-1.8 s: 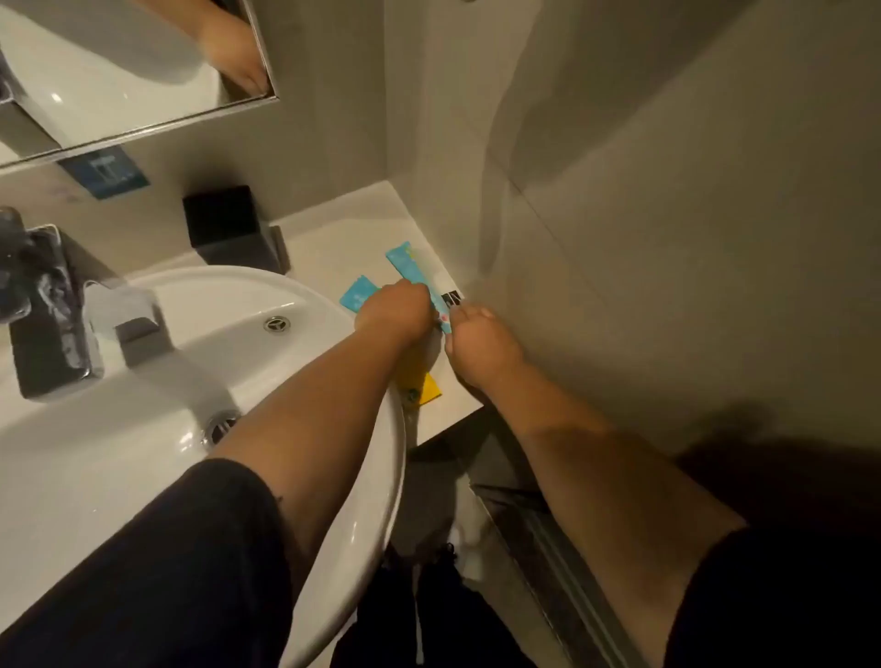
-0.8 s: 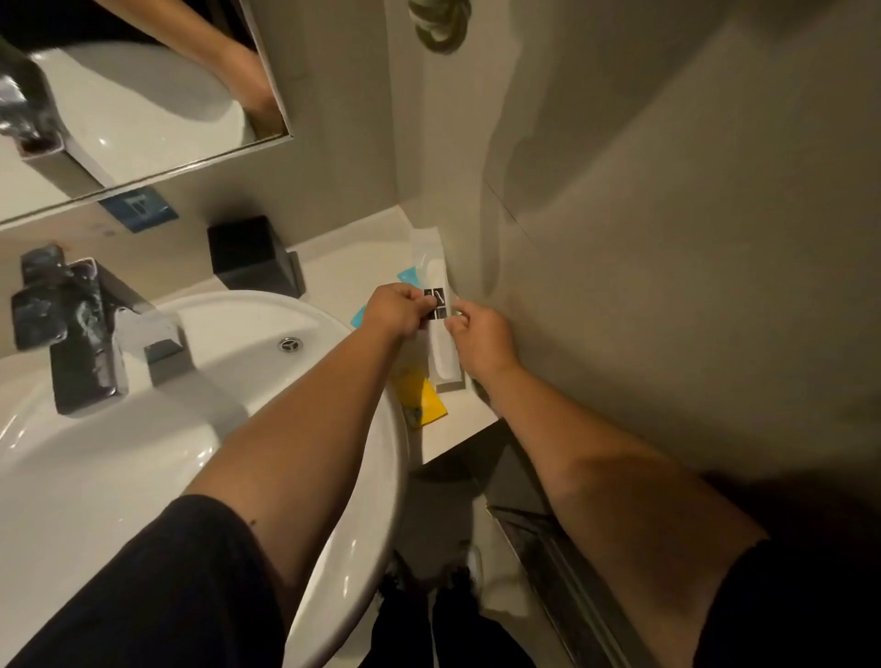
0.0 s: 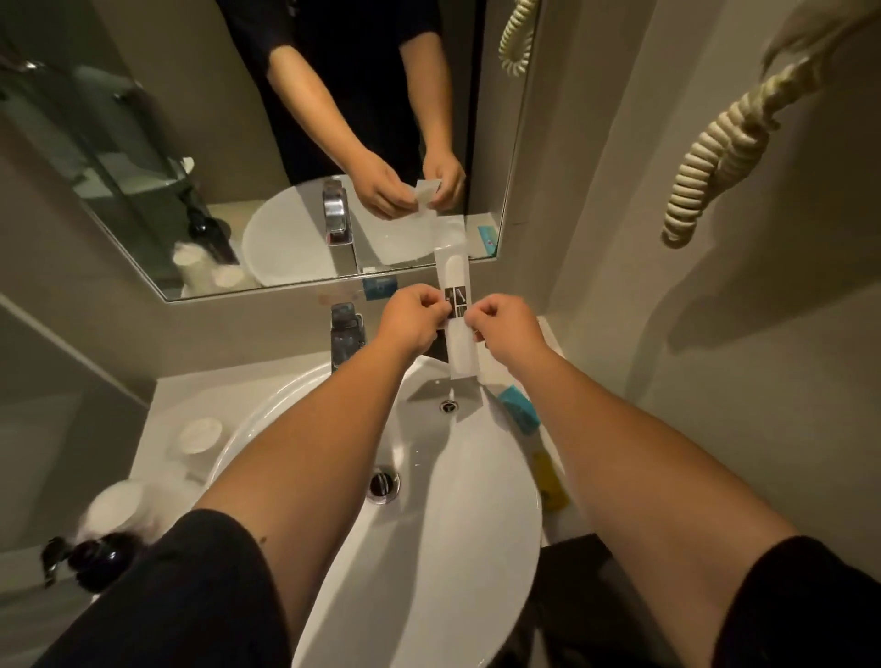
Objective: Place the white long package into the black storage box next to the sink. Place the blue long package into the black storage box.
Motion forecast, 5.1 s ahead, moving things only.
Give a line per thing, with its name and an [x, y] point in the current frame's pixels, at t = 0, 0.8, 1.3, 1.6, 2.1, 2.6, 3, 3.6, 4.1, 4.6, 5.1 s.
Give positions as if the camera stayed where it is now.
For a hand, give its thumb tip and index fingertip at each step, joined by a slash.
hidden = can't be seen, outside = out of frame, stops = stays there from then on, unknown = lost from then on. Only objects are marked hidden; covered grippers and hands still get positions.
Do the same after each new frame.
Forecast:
long white package with black label: [456, 300] [427, 288] [431, 311] stops
long blue package with yellow dots: [591, 431] [591, 431] [591, 431] [591, 431] [591, 431] [591, 431] [591, 431] [591, 431] [588, 397] [590, 407] [525, 323]
left hand: [446, 306]/[451, 307] [416, 292]/[421, 294] [418, 309]/[425, 318] [419, 309]/[423, 318] [418, 309]/[421, 313] [440, 320]/[428, 306] [501, 355]/[489, 327] [567, 402]/[559, 374] [563, 416]/[551, 414] [565, 405]/[565, 413] [508, 314]/[509, 321]
right hand: [470, 318]/[464, 320] [437, 303]/[437, 305] [444, 320]/[443, 332] [443, 315]/[446, 325] [441, 315]/[445, 312] [478, 316]/[479, 306] [535, 364]/[537, 338] [583, 421]/[586, 404] [589, 428]/[585, 418] [572, 414]/[576, 407] [522, 325]/[529, 340]

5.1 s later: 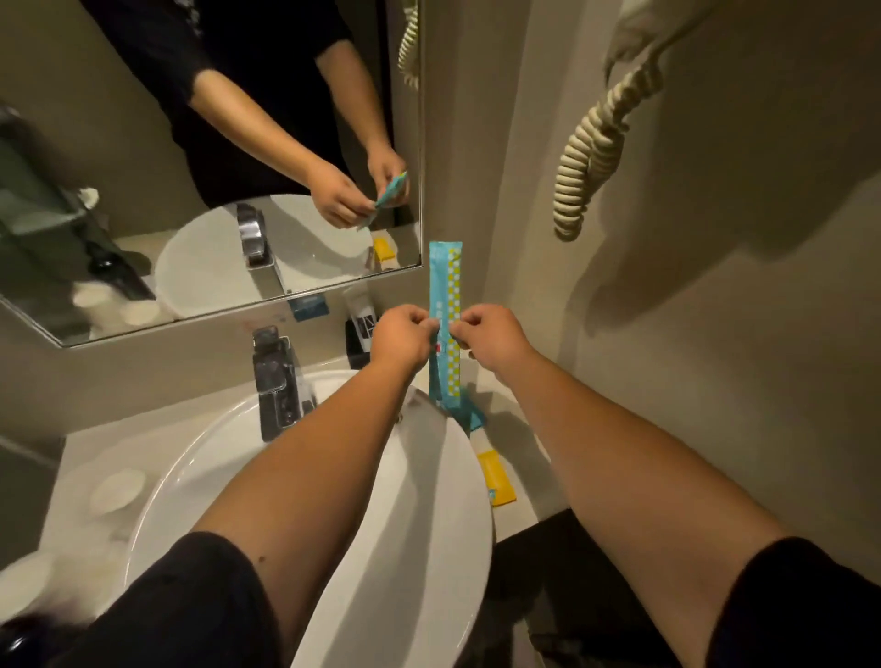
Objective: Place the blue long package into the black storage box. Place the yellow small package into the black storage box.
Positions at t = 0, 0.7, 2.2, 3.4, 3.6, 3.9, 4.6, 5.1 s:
long blue package with yellow dots: [446, 326] [362, 271] [365, 304] stops
small yellow sachet: [494, 478] [494, 478] [494, 478] [479, 430] [464, 400] [461, 409] [442, 374] [373, 318]
left hand: [434, 320]/[436, 326] [349, 279]/[356, 283] [381, 359]/[358, 349] [388, 406]/[361, 382] [389, 407]/[362, 380] [390, 406]/[361, 378] [391, 405]/[361, 382] [389, 409]/[361, 389]
right hand: [449, 329]/[458, 342] [369, 280]/[370, 288] [428, 329]/[435, 322] [483, 432]/[487, 429] [463, 401]/[467, 396] [462, 404]/[471, 400] [441, 372]/[441, 363] [372, 312]/[372, 303]

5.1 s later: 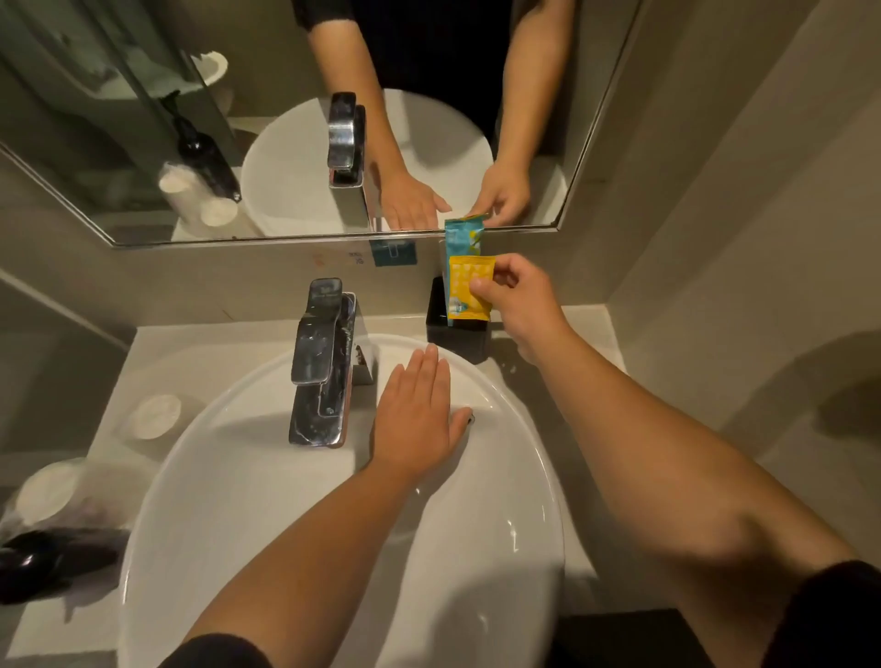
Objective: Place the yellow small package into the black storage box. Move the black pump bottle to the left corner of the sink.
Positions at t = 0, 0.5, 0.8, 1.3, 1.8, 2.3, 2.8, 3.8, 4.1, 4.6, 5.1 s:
small yellow sachet: [471, 288] [468, 295] [464, 308] hidden hidden hidden hidden hidden hidden hidden hidden
left hand: [462, 407]/[434, 367] [463, 406]/[435, 364] [461, 407]/[434, 367] [463, 406]/[435, 367] [466, 405]/[439, 355] [461, 450]/[449, 390] [442, 564]/[413, 503] outside outside outside [9, 603]/outside
right hand: [471, 280]/[474, 268] [474, 288]/[479, 277] [468, 309]/[475, 293] [485, 312]/[492, 300] [505, 373]/[513, 345] [469, 461]/[490, 404] [475, 568]/[490, 489] outside outside [6, 650]/[30, 572] [49, 589]/[41, 532]

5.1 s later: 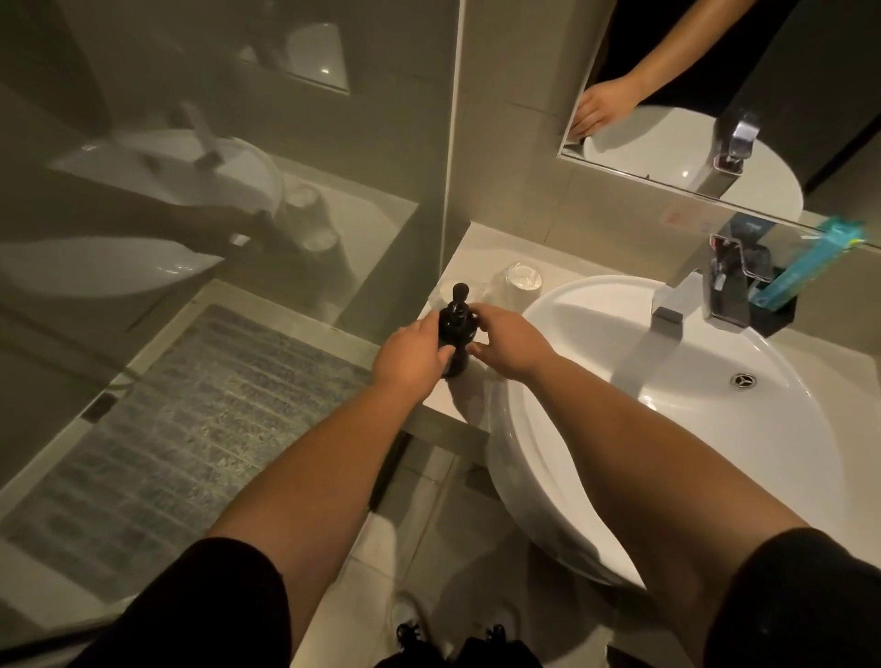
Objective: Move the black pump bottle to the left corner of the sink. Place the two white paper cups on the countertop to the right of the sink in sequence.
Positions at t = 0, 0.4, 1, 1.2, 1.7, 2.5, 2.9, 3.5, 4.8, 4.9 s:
black pump bottle: [457, 333] [461, 327] [513, 221] [535, 201] [550, 198] [543, 224] stops
left hand: [449, 342]/[438, 313] [451, 337]/[444, 303] [505, 220]/[506, 177] [529, 200]/[535, 164] [543, 197]/[547, 169] [534, 220]/[535, 197] [534, 220]/[523, 198] [531, 226]/[519, 195] [434, 312]/[433, 299] [433, 312]/[434, 300]
right hand: [466, 347]/[464, 312] [472, 341]/[475, 310] [525, 235]/[530, 194] [547, 213]/[552, 175] [559, 205]/[566, 178] [546, 231]/[556, 211] [549, 233]/[564, 215] [555, 237]/[569, 211] [459, 310]/[461, 301] [459, 312]/[462, 297]

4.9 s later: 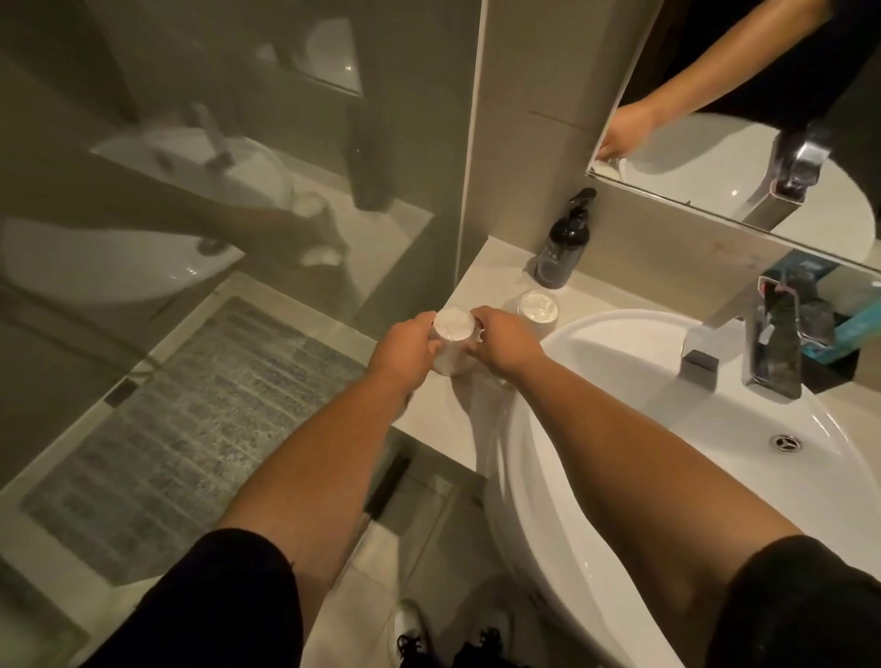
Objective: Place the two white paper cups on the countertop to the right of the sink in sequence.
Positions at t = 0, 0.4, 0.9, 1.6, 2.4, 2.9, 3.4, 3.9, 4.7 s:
white paper cup in plastic wrap: [453, 337] [462, 328] [609, 386] outside outside outside outside stops
left hand: [435, 342]/[437, 327] [440, 327]/[448, 307] [593, 379]/[605, 349] outside outside outside outside outside [697, 520]/[670, 465]
right hand: [463, 343]/[468, 325] [467, 336]/[480, 313] [621, 407]/[636, 380] outside outside outside outside outside [796, 575]/[803, 506]

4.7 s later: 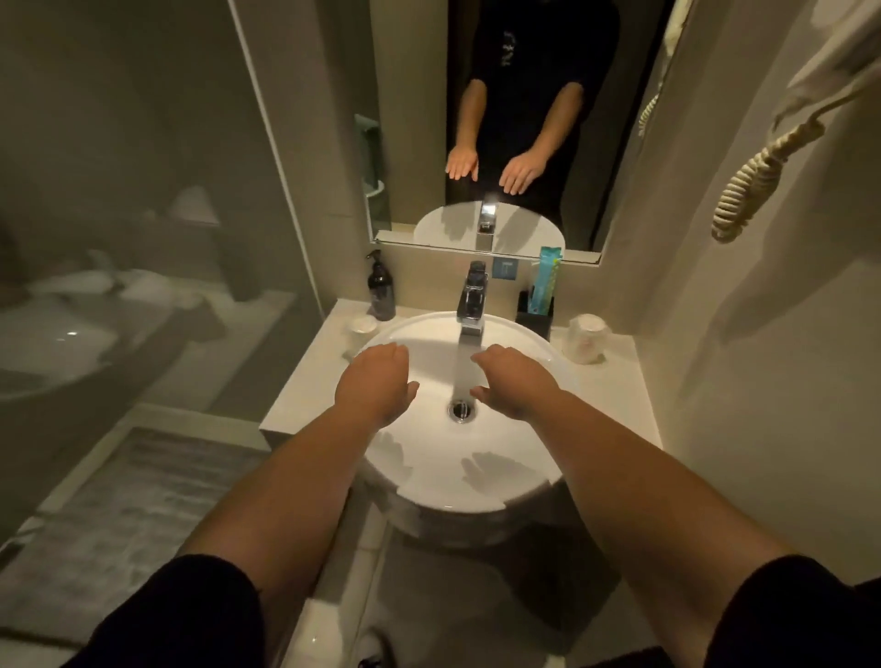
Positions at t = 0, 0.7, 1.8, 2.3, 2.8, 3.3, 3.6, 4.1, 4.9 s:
white paper cup in plastic wrap: [362, 332] [362, 332] [352, 316] [350, 295] [416, 328] [510, 348] [583, 345] [631, 357] [625, 360]
left hand: [418, 378]/[403, 357] [326, 332]/[319, 322] [340, 315]/[343, 308] [338, 293]/[344, 285] [405, 325]/[411, 312] [500, 346]/[501, 327] [574, 342]/[578, 323] [620, 351]/[628, 339] [614, 351]/[617, 348]
right hand: [470, 389]/[474, 360] [364, 342]/[379, 329] [354, 319]/[360, 309] [352, 299]/[360, 289] [416, 332]/[426, 315] [513, 352]/[520, 332] [591, 346]/[590, 336] [637, 358]/[646, 352] [629, 363]/[643, 357]

